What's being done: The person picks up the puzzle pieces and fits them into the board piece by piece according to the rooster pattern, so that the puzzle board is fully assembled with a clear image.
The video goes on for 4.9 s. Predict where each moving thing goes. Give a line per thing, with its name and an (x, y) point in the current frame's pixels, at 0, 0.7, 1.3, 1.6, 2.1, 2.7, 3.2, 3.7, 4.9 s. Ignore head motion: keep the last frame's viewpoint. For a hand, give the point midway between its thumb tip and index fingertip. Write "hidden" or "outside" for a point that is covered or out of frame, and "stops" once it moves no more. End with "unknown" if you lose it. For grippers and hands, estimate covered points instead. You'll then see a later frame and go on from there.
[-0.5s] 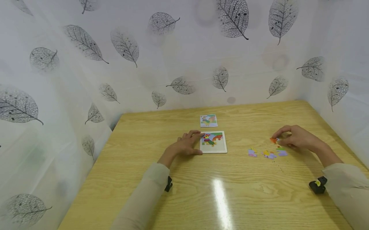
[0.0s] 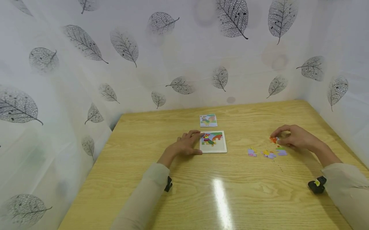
orange and red puzzle piece: (274, 140) (261, 137) (237, 138) (229, 138) (221, 140) stops
right hand: (275, 140) (260, 138) (236, 138) (228, 139) (221, 141) (219, 141) (218, 141) (218, 141) (235, 142)

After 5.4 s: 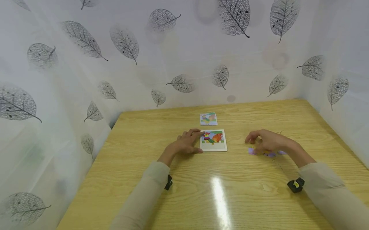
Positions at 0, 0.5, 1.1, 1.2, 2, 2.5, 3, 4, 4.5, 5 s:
lavender puzzle piece: (252, 151) (251, 149) (250, 148) (248, 148) (224, 142) (213, 142) (208, 145) stops
right hand: (249, 148) (252, 151) (250, 149) (248, 148) (224, 141) (213, 142) (208, 146) (207, 147) (208, 147) (214, 144)

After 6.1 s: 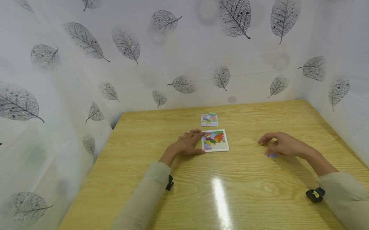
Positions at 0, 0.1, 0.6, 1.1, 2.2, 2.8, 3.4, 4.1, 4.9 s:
yellow and lavender puzzle piece: (270, 155) (270, 155) (269, 153) (269, 153) (245, 146) (225, 145) (218, 146) (215, 146) (215, 146)
right hand: (262, 148) (264, 149) (268, 153) (268, 153) (244, 147) (225, 146) (217, 147) stops

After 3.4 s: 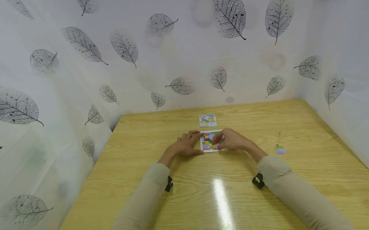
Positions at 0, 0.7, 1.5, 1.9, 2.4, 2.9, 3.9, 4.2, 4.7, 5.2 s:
green and lavender puzzle piece: (280, 149) (280, 149) (280, 149) (280, 149) (280, 149) (279, 149) (275, 150) (262, 146) (234, 143) (221, 145)
right hand: (215, 147) (213, 147) (213, 147) (218, 145) (254, 144) (275, 148) (272, 151) (260, 146) (234, 144) (222, 147)

